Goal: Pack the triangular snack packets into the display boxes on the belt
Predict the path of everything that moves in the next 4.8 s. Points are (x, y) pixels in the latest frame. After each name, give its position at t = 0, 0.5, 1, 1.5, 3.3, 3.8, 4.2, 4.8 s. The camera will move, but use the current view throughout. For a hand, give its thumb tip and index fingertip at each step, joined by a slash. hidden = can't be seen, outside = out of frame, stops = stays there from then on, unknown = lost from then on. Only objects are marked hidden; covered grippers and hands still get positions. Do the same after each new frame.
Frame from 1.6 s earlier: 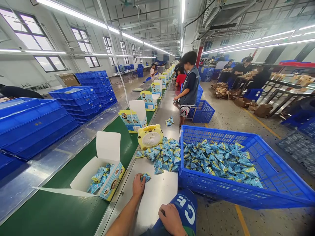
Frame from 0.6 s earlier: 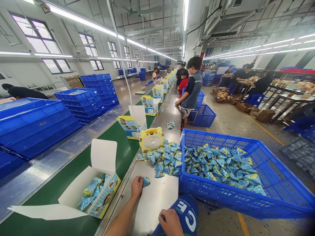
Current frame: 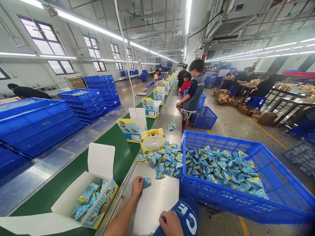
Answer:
blue triangular snack packet: (159, 176) (159, 176) (159, 176) (159, 176) (159, 176) (158, 182) (157, 187) (151, 200)
blue triangular snack packet: hidden hidden hidden hidden hidden hidden (159, 182) (156, 189)
left hand: (143, 180)/(143, 180) (144, 181)/(144, 181) (144, 181)/(144, 181) (144, 181)/(144, 181) (147, 161)/(146, 161) (163, 177)/(162, 166) (155, 192)/(157, 180) (151, 205)/(151, 196)

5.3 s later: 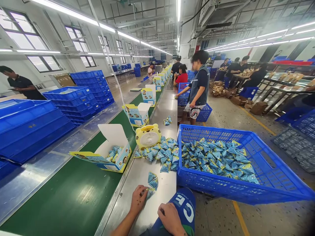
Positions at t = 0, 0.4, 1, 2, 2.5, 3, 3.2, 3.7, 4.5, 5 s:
blue triangular snack packet: (150, 192) (146, 193) (145, 194) (145, 194) (147, 195) (146, 193) (146, 193) (143, 183) (123, 115) hidden
blue triangular snack packet: (152, 176) (152, 176) (149, 174) (141, 186) (143, 188) (142, 188) (143, 190) (139, 187) (118, 109) hidden
left hand: (147, 189)/(149, 189) (146, 192)/(147, 192) (147, 173)/(148, 172) (147, 196)/(145, 186) (144, 193)/(145, 193) (143, 191)/(144, 189) (143, 191)/(144, 191) (139, 181)/(140, 182) (115, 111)/(113, 112) (136, 159)/(134, 157)

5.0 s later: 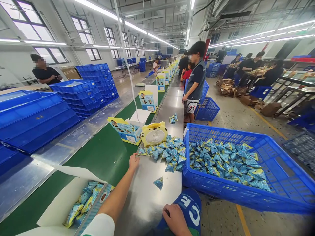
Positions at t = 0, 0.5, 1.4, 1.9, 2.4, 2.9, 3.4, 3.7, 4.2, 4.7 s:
blue triangular snack packet: (159, 183) (159, 183) (159, 183) (155, 175) (143, 184) (142, 185) (146, 184) stops
blue triangular snack packet: (142, 152) (140, 159) (136, 173) (136, 173) (137, 173) (139, 178) (140, 180) (142, 181) stops

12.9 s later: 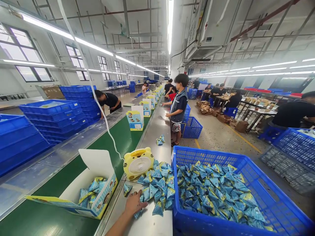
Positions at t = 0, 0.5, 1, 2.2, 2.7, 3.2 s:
heap of blue snack packets: (158, 186) (154, 185) (152, 189) (148, 207) stops
left hand: (146, 205)/(141, 191) (134, 192)/(133, 185) (126, 194)/(126, 194) (132, 192)/(133, 189) (135, 192)/(137, 187) (130, 202)/(132, 196)

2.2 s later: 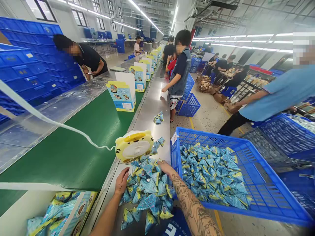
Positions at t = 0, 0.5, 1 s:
left hand: (127, 173)/(129, 168) (131, 174)/(132, 167) (127, 184)/(128, 175)

